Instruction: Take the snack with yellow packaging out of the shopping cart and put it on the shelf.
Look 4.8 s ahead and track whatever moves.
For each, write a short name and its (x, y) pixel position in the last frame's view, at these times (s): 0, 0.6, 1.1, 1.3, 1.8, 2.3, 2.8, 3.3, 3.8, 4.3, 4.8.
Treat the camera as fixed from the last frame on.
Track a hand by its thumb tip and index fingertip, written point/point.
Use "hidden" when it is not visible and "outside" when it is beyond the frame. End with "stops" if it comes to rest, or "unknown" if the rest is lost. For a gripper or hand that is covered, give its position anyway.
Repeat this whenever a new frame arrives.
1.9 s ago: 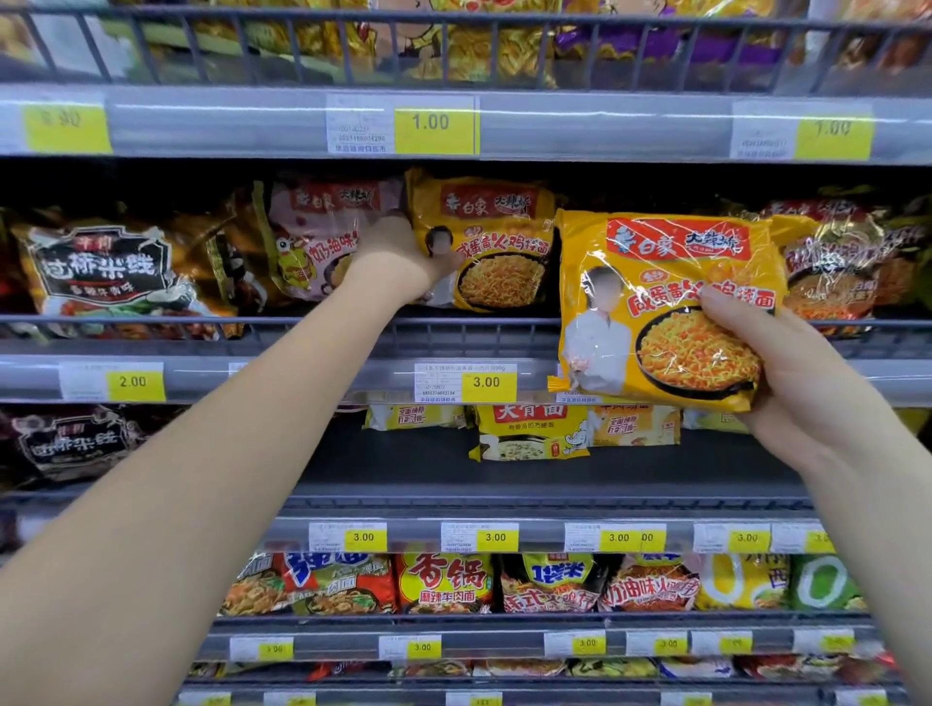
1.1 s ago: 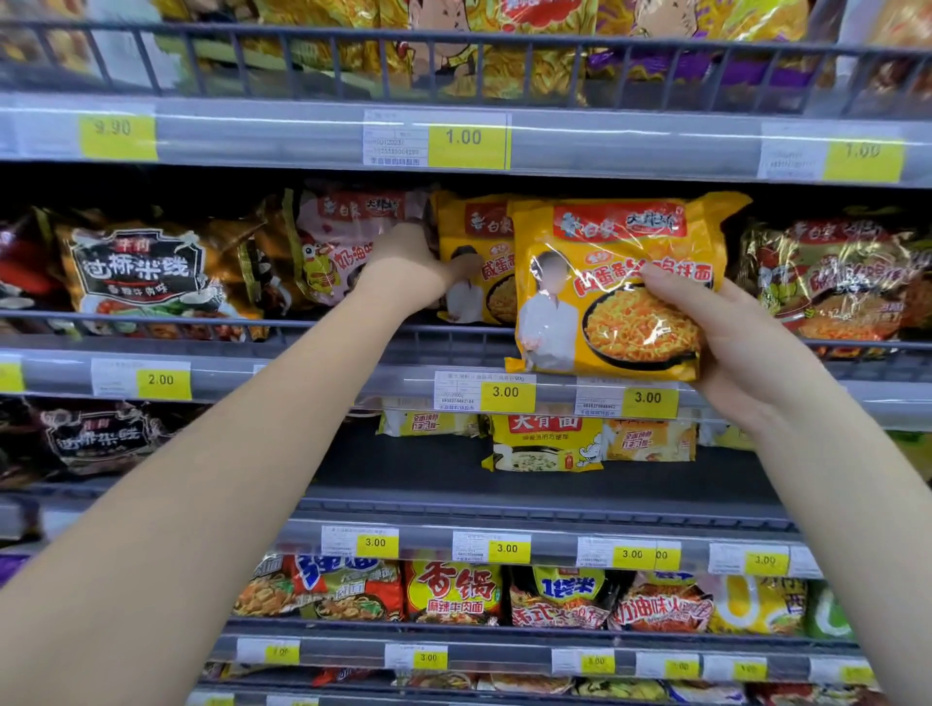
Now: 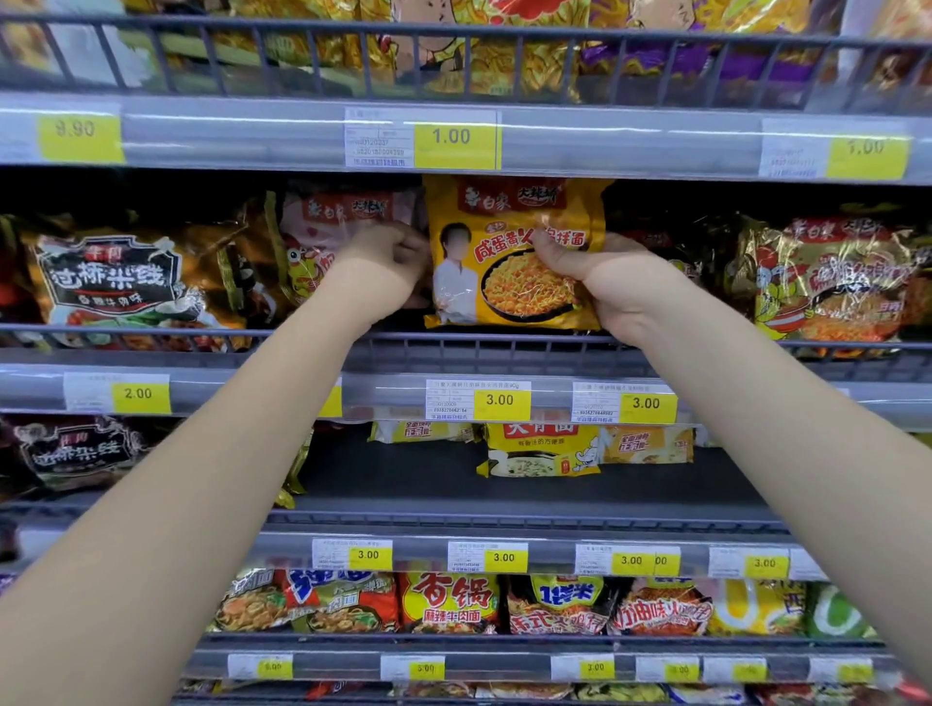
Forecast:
left hand: (397, 260)/(431, 264) (463, 246)/(430, 243) (467, 258)/(423, 245) (471, 258)/(418, 242) (411, 258)/(375, 237) (16, 378)/outside unknown
right hand: (519, 221)/(538, 230) (532, 237)/(578, 224) (545, 263)/(606, 241) (557, 263)/(613, 246) (455, 257)/(484, 253) (118, 366)/(130, 336) outside unknown

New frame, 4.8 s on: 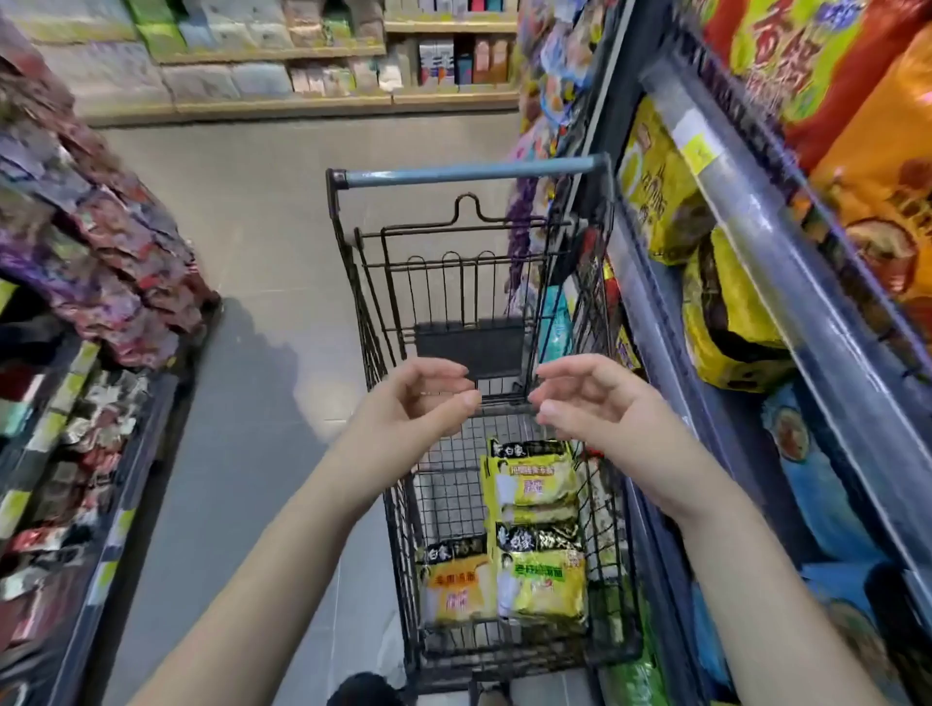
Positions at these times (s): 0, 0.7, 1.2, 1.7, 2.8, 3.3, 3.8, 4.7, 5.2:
yellow and black noodle packet: (532, 475) (532, 475) (535, 470) (527, 464) (426, 421) (431, 419) (430, 419) (412, 391) (364, 251)
yellow and black noodle packet: hidden hidden hidden (527, 474) (527, 474) (518, 471) (512, 467) (506, 409) (569, 222)
left hand: (473, 397)/(463, 373) (505, 466)/(482, 466) (534, 460)/(504, 474) (523, 463)/(503, 466) (410, 418)/(410, 418) (414, 416)/(413, 417) (406, 415)/(414, 411) (401, 387)/(396, 389) (319, 237)/(342, 255)
right hand: (544, 408)/(540, 373) (562, 454)/(563, 434) (579, 456)/(578, 436) (578, 452)/(577, 432) (527, 474)/(554, 463) (524, 492)/(568, 481) (516, 484)/(568, 473) (521, 418)/(543, 419) (616, 269)/(606, 261)

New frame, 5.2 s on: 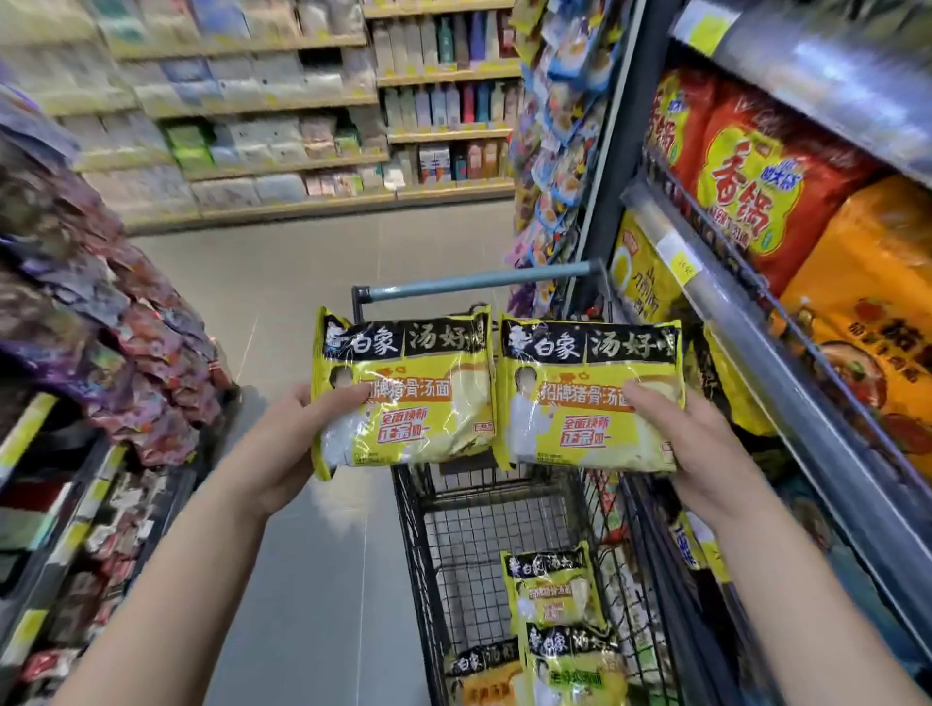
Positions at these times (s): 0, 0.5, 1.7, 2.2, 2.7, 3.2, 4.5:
yellow and black noodle packet: (405, 390) (387, 366) hidden hidden hidden hidden hidden
yellow and black noodle packet: (590, 395) (638, 354) hidden hidden hidden hidden hidden
left hand: (378, 400)/(384, 390) (354, 396)/(378, 364) unknown
right hand: (626, 394)/(615, 379) (671, 342)/(646, 320) unknown

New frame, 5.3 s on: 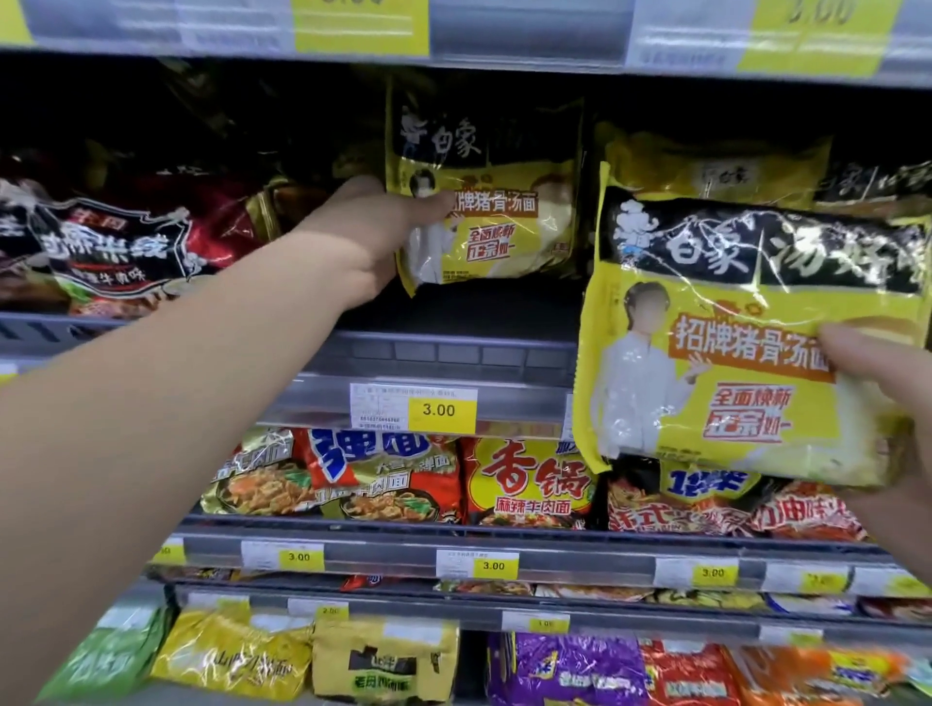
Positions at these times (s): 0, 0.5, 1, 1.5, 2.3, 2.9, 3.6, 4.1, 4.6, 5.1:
yellow and black noodle packet: hidden hidden (681, 342) (518, 214) (498, 230) (501, 220) hidden hidden hidden hidden
left hand: (464, 206)/(426, 201) (467, 202)/(413, 185) (448, 231)/(387, 188) (434, 199)/(437, 205) (437, 232)/(418, 214) (431, 232)/(386, 174) unknown

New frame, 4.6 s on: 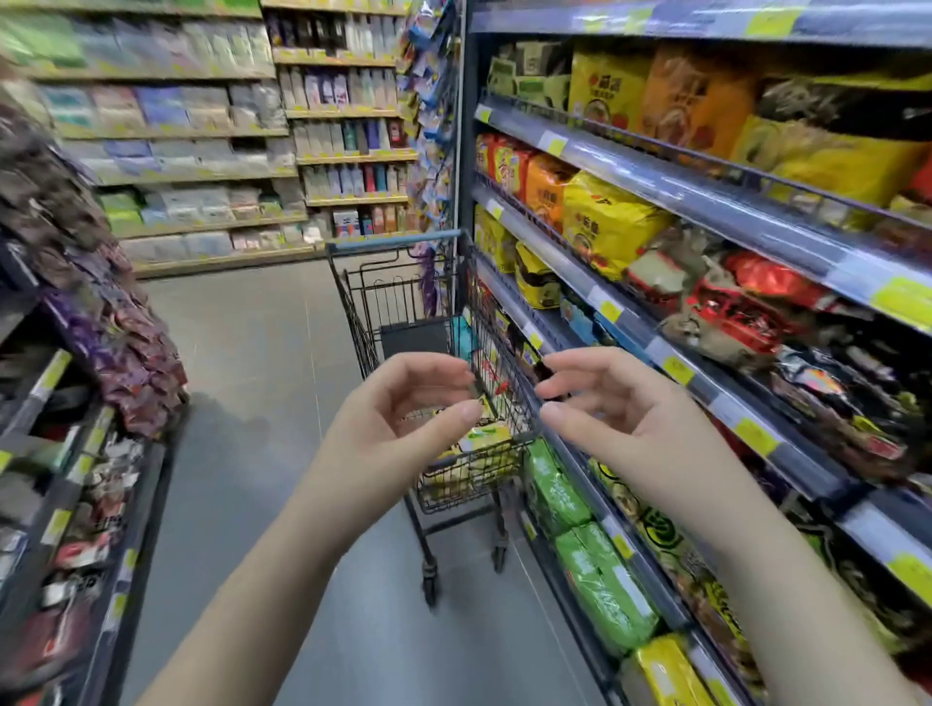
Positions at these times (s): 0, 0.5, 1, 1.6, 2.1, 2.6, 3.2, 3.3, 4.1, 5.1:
yellow and black noodle packet: hidden (467, 416) (467, 416) (467, 416) (467, 416) (467, 416) (467, 413) (466, 411) (419, 334) (403, 321)
yellow and black noodle packet: hidden hidden hidden hidden hidden hidden hidden hidden (458, 365) (463, 425)
left hand: (486, 413)/(464, 377) (410, 320)/(409, 308) (440, 267)/(434, 262) (438, 284)/(431, 285) (441, 371)/(434, 372) (449, 408)/(433, 418) (462, 411)/(451, 419) (461, 405)/(447, 416) (408, 332)/(406, 335) (398, 310)/(390, 329)
right hand: (546, 412)/(546, 367) (456, 312)/(454, 288) (464, 269)/(461, 254) (464, 281)/(460, 277) (468, 322)/(467, 319) (476, 331)/(475, 327) (476, 340)/(480, 336) (478, 341)/(480, 338) (467, 355)/(472, 352) (458, 416)/(485, 414)

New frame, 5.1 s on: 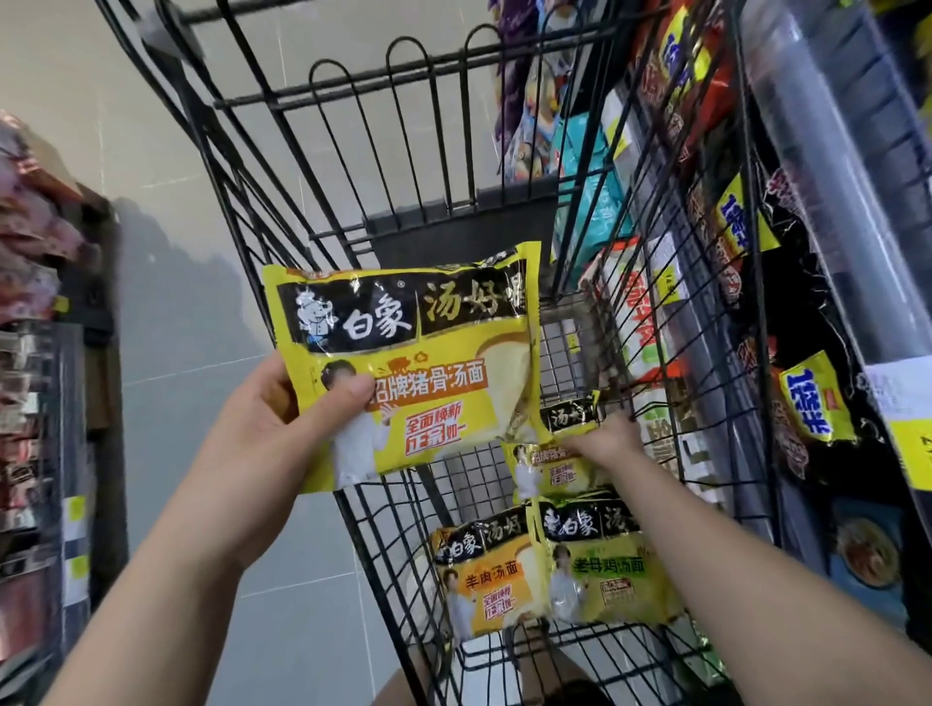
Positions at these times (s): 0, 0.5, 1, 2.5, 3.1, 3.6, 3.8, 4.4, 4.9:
yellow and black noodle packet: (408, 367) (413, 363) (390, 375) hidden hidden hidden hidden hidden hidden
yellow and black noodle packet: (558, 448) (558, 444) (543, 432) hidden hidden hidden hidden hidden hidden
left hand: (373, 387)/(365, 355) (376, 401)/(375, 362) (354, 411)/(352, 359) unknown
right hand: (551, 442)/(606, 419) (536, 453)/(600, 426) (542, 433)/(570, 412) unknown

